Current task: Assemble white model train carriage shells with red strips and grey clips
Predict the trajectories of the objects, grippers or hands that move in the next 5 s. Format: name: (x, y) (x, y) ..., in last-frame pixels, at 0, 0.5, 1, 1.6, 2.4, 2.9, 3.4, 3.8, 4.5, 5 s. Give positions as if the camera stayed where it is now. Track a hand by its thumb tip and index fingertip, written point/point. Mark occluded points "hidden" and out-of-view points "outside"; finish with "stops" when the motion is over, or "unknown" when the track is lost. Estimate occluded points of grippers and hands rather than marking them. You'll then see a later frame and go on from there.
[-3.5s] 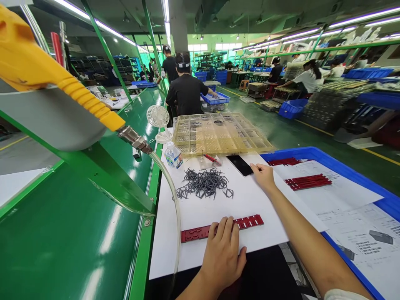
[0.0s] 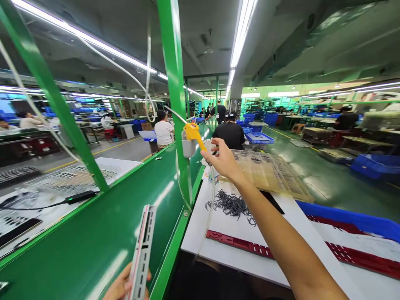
yellow air blow gun: (195, 135) (223, 203) outside outside (273, 274) (275, 219) (191, 132) (199, 139) hidden hidden
white model train carriage shell: hidden hidden outside (210, 297) hidden hidden (205, 287) outside (258, 239) (264, 239)

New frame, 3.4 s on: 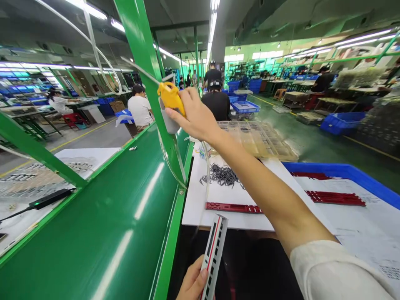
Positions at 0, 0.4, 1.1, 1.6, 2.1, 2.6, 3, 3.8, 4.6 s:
yellow air blow gun: (171, 98) (183, 108) hidden hidden hidden hidden hidden hidden hidden
white model train carriage shell: (212, 258) (249, 284) (244, 203) (246, 204) (247, 205) (245, 212) (260, 257) (260, 276) (245, 267)
red slotted plastic strip: (234, 208) (234, 208) (234, 208) (234, 208) (237, 213) (240, 220) hidden hidden hidden
left hand: (204, 266)/(212, 255) outside/(233, 279) (217, 207)/(224, 198) (219, 209)/(225, 200) (220, 210)/(229, 200) (223, 221)/(226, 204) (228, 278)/(234, 243) (226, 297)/(233, 257) (220, 278)/(215, 236)
right hand: (162, 106)/(173, 95) (261, 275)/(254, 260) (269, 209)/(266, 199) (269, 206)/(262, 196) (270, 210)/(263, 199) (275, 210)/(268, 205) (304, 240)/(296, 245) (269, 291)/(267, 265) (258, 290)/(258, 262)

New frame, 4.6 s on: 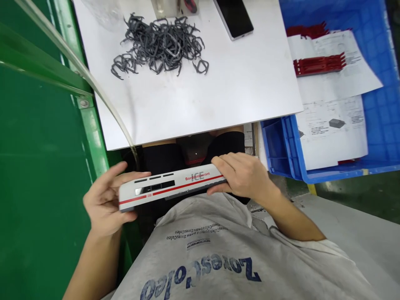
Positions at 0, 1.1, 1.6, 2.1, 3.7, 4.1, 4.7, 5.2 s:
white model train carriage shell: (186, 182) (127, 190) (137, 187) (155, 178) (167, 208) (69, 216) (167, 183) (166, 172)
small grey clip: hidden (196, 62) (210, 40) (201, 83) (208, 137) hidden hidden hidden
small grey clip: hidden hidden hidden hidden hidden hidden (183, 62) (191, 98)
left hand: (143, 215)/(135, 165) (139, 195)/(143, 184) (133, 197)/(157, 183) (155, 190)/(163, 186) (150, 230)/(173, 176) (120, 232)/(124, 214) (173, 201)/(173, 182) (172, 187)/(175, 176)
right hand: (201, 194)/(208, 166) (195, 75)/(192, 72) (209, 34)/(208, 43) (203, 87)/(198, 84) (204, 164)/(199, 141) (183, 75)/(186, 71) (177, 47)/(187, 51) (194, 110)/(201, 103)

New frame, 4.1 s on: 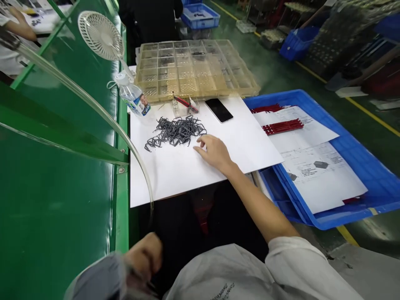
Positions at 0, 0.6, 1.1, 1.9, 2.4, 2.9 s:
white model train carriage shell: (106, 279) (180, 239) (182, 227) (185, 230) (192, 235) (207, 242)
small grey clip: hidden (192, 141) (199, 161) (190, 207) (200, 209) (217, 217)
left hand: (146, 299)/(146, 278) (187, 261)/(185, 237) (188, 243)/(188, 231) (193, 246)/(190, 239) (199, 251)/(195, 245) (205, 257)/(204, 240)
right hand: (193, 149)/(195, 146) (189, 134)/(195, 136) (201, 169)/(206, 164) (194, 218)/(181, 213) (205, 227)/(191, 214) (227, 236)/(217, 218)

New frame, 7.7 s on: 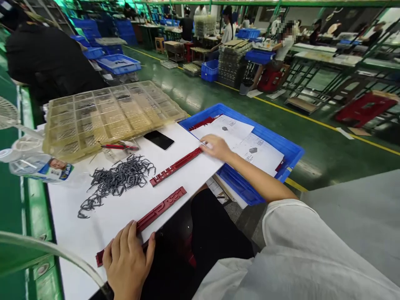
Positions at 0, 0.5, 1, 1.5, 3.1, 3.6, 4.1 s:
printed paper sheet: (258, 156) (257, 160) (268, 140) (286, 105) (250, 119) (248, 150) (242, 255)
printed paper sheet: (224, 131) (224, 131) (224, 131) (224, 131) (234, 133) (218, 165) (179, 246)
right hand: (201, 147)/(200, 142) (248, 157)/(253, 152) unknown

